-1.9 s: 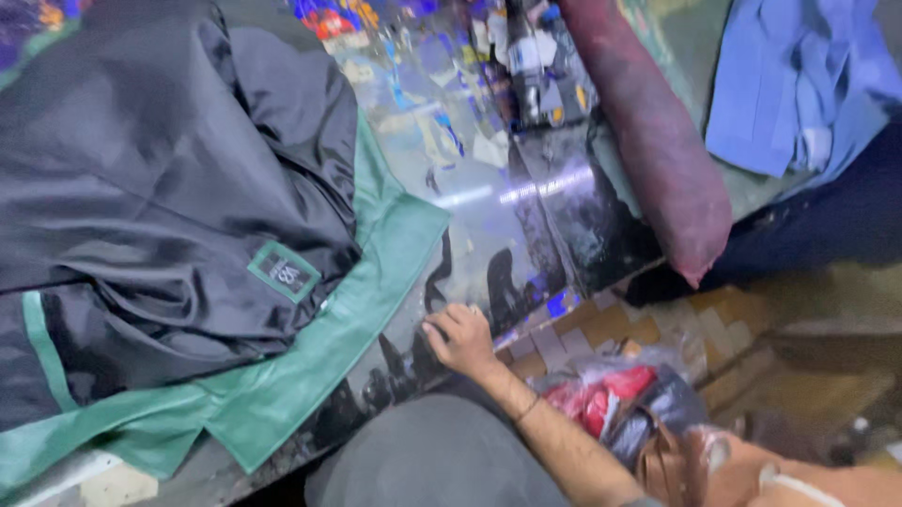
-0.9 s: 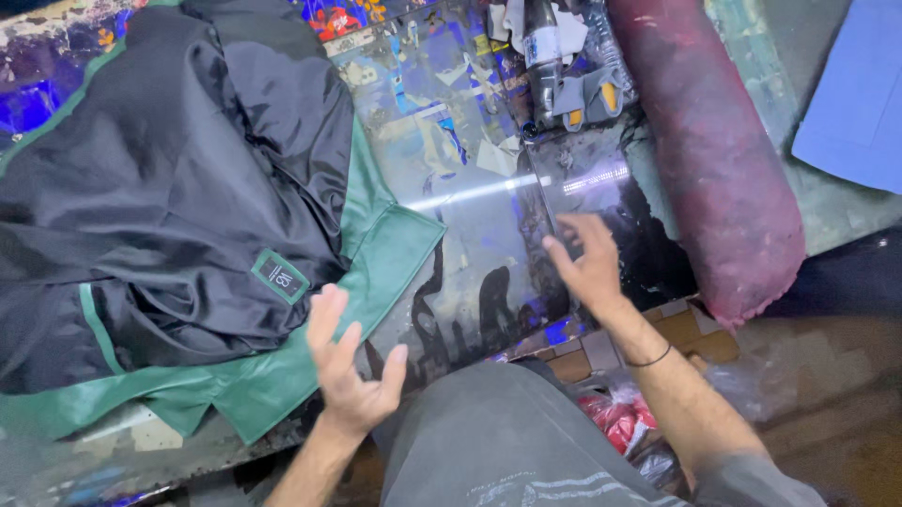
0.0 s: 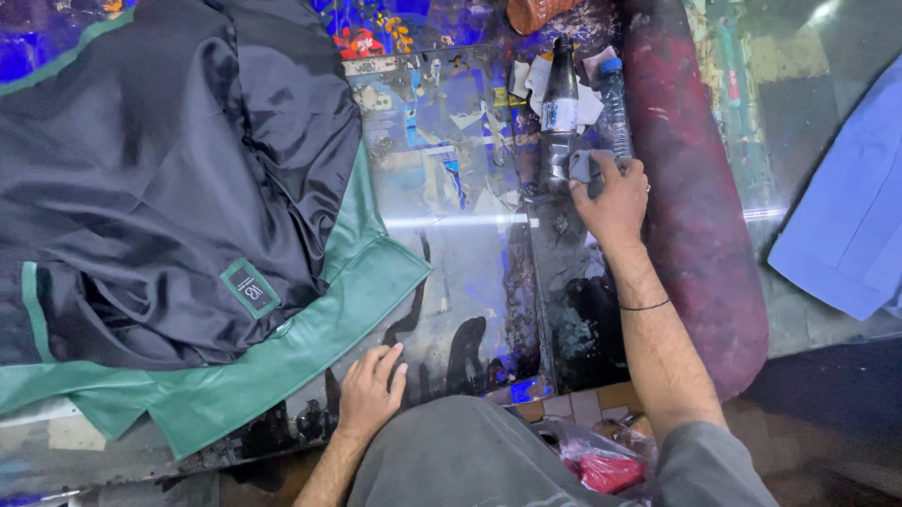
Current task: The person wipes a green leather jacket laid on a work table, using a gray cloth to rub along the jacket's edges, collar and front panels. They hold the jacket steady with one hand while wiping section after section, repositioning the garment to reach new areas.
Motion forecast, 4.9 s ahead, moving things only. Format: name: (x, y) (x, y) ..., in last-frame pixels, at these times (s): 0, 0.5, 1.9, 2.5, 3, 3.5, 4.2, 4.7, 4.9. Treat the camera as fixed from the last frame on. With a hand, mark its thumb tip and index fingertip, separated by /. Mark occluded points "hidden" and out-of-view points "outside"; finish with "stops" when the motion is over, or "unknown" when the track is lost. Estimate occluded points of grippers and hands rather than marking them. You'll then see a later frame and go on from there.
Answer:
gray cloth pad: (589, 165) (587, 165) (501, 374) (490, 376) (498, 366) (503, 361) (491, 360) (483, 346) (504, 340)
left hand: (403, 368)/(398, 346) (400, 365)/(395, 343) (496, 398)/(482, 356) (488, 392)/(468, 369) (492, 396)/(481, 368) (472, 371)/(470, 350) (464, 361)/(457, 356) (484, 365)/(460, 342) (490, 357)/(461, 319)
right hand: (574, 186)/(596, 157) (571, 182)/(588, 168) (501, 379)/(505, 364) (495, 399)/(515, 368) (513, 377)/(524, 359) (528, 353)/(526, 334) (503, 363)/(514, 345) (493, 361)/(520, 332) (508, 354)/(513, 319)

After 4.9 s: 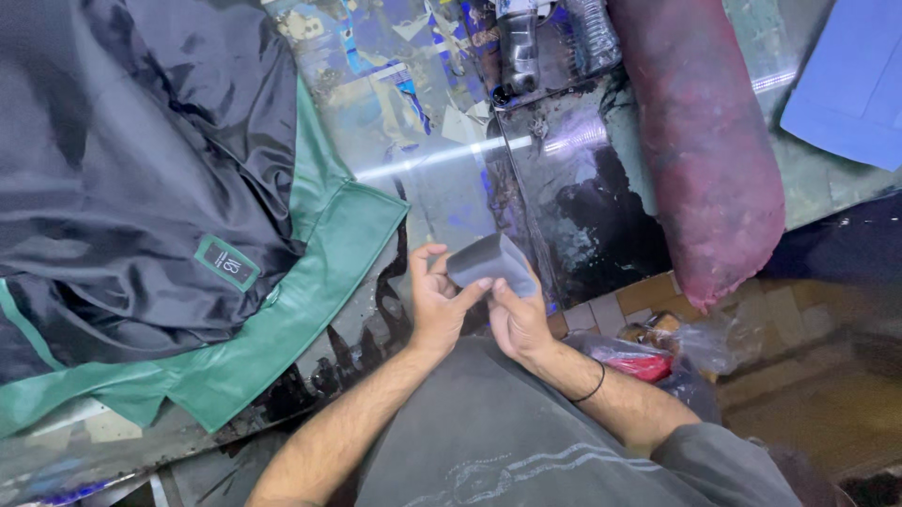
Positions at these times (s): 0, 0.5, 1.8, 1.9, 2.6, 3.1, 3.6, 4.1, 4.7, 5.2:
gray cloth pad: (492, 265) (597, 190) (562, 220) (552, 232) (538, 263) (540, 280) (582, 248) (565, 259) (783, 131) (766, 141)
dark bottle with white label: (517, 38) (517, 38) (517, 38) (517, 38) (517, 38) (517, 38) (517, 38) (517, 38) (517, 38) outside
left hand: (485, 285)/(448, 253) (501, 274)/(504, 238) (516, 251)/(517, 236) (522, 251)/(525, 238) (519, 270)/(524, 254) (523, 285)/(536, 267) (556, 276)/(523, 199) (550, 273)/(519, 211) (533, 86)/(502, 40) (535, 3)/outside
right hand: (501, 279)/(502, 242) (594, 189)/(606, 169) (554, 231)/(575, 199) (551, 245)/(557, 205) (540, 275)/(529, 237) (518, 291)/(524, 246) (570, 247)/(574, 225) (571, 267)/(564, 240) (814, 129)/(814, 110) (784, 137)/(798, 125)

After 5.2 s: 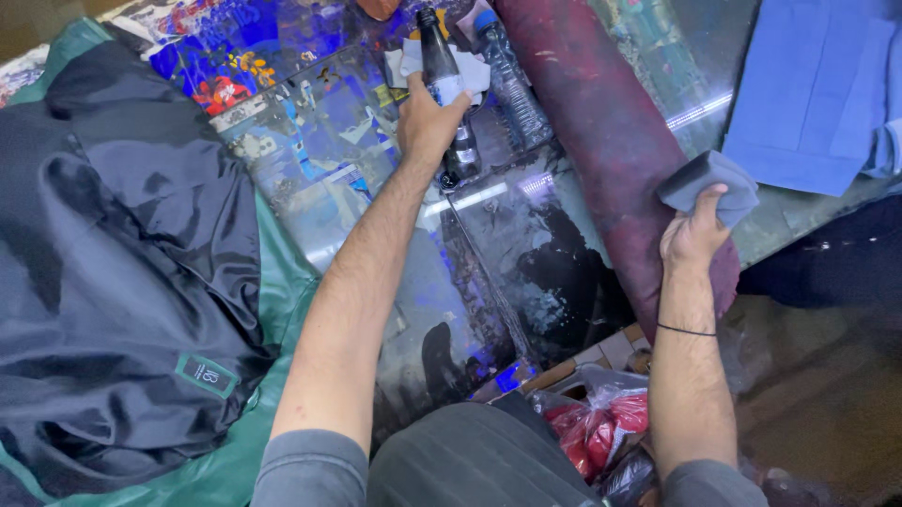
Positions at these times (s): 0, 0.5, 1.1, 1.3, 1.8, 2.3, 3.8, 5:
dark bottle with white label: (445, 93) (449, 233) (430, 308) (427, 282) (447, 280) (461, 265) (483, 257) (485, 221)
left hand: (467, 94)/(419, 72) (489, 229)/(448, 190) (463, 291)/(424, 255) (464, 273)/(423, 242) (477, 262)/(434, 212) (483, 263)/(450, 215) (489, 262)/(471, 212) (476, 231)/(474, 181)
right hand: (723, 182)/(735, 167) (718, 176)/(726, 159) (717, 166)/(728, 148) (718, 166)/(731, 150) (715, 166)/(730, 148) (716, 166)/(731, 147) (714, 167)/(728, 149) (708, 168)/(721, 150)

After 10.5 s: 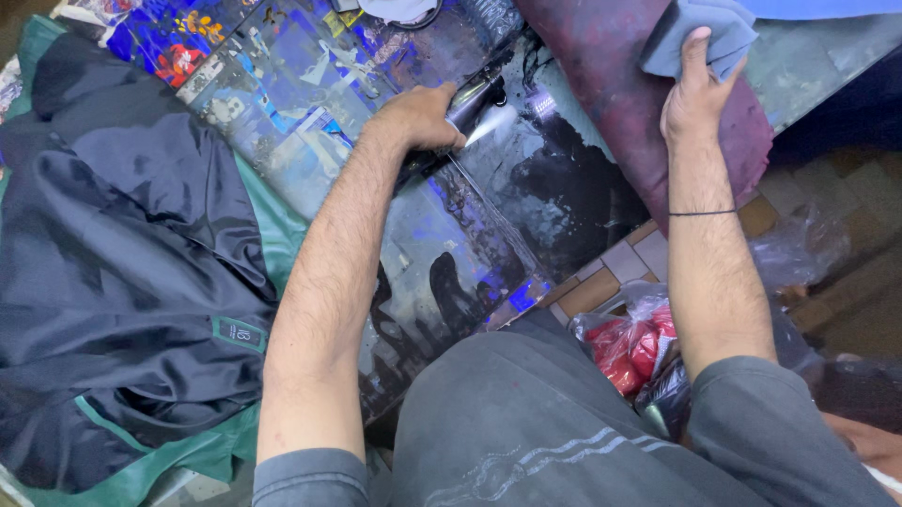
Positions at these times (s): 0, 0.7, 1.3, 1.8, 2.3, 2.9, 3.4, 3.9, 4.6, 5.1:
gray cloth pad: (698, 35) (650, 58) (550, 135) (569, 232) (568, 185) (557, 130) (575, 196) (577, 163) (579, 186) (567, 170)
dark bottle with white label: (454, 120) (442, 131) (411, 128) (422, 9) (413, 38) (401, 78) stops
left hand: (457, 145)/(450, 98) (457, 152)/(454, 89) (431, 150)/(424, 85) outside unknown
right hand: (705, 14)/outside (647, 49)/(664, 27) (554, 126)/(534, 119) (571, 226)/(565, 210) (561, 190)/(571, 169) (549, 126)/(560, 118) (577, 187)/(575, 171) (569, 178)/(576, 162) (576, 177)/(583, 163) (585, 182)/(570, 170)

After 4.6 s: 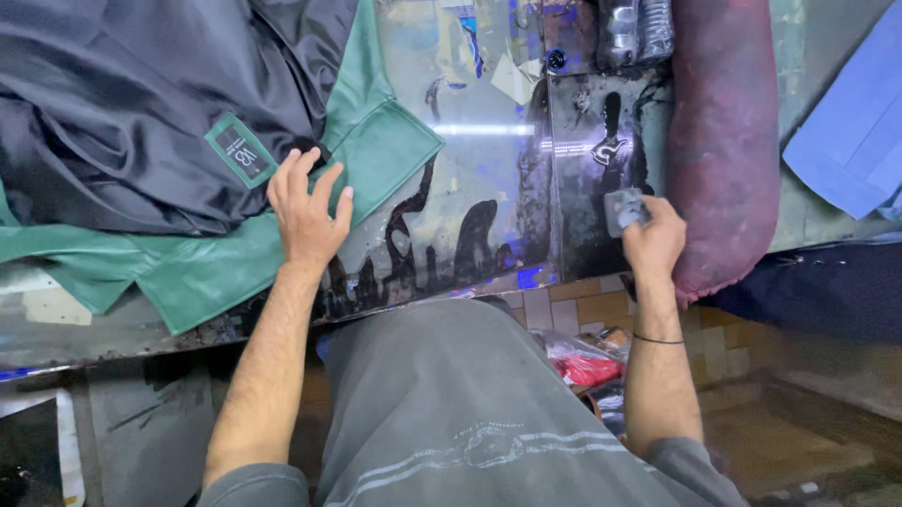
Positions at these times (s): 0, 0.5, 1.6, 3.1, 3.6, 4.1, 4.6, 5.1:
gray cloth pad: (624, 211) (621, 193) (638, 206) (619, 225) (638, 224) (574, 201) (396, 172) (404, 128)
left hand: (346, 194)/(338, 172) (374, 192)/(364, 153) (372, 150)/(387, 122) (364, 186)/(365, 154) (366, 194)/(353, 144) (370, 197)/(362, 147) (370, 200)/(360, 151) (370, 199)/(344, 165)
right hand: (627, 202)/(640, 194) (628, 211)/(626, 195) (624, 215)/(637, 208) (606, 219)/(613, 212) (621, 236)/(631, 233) (575, 206)/(585, 198) (429, 172)/(424, 136) (415, 143)/(409, 114)

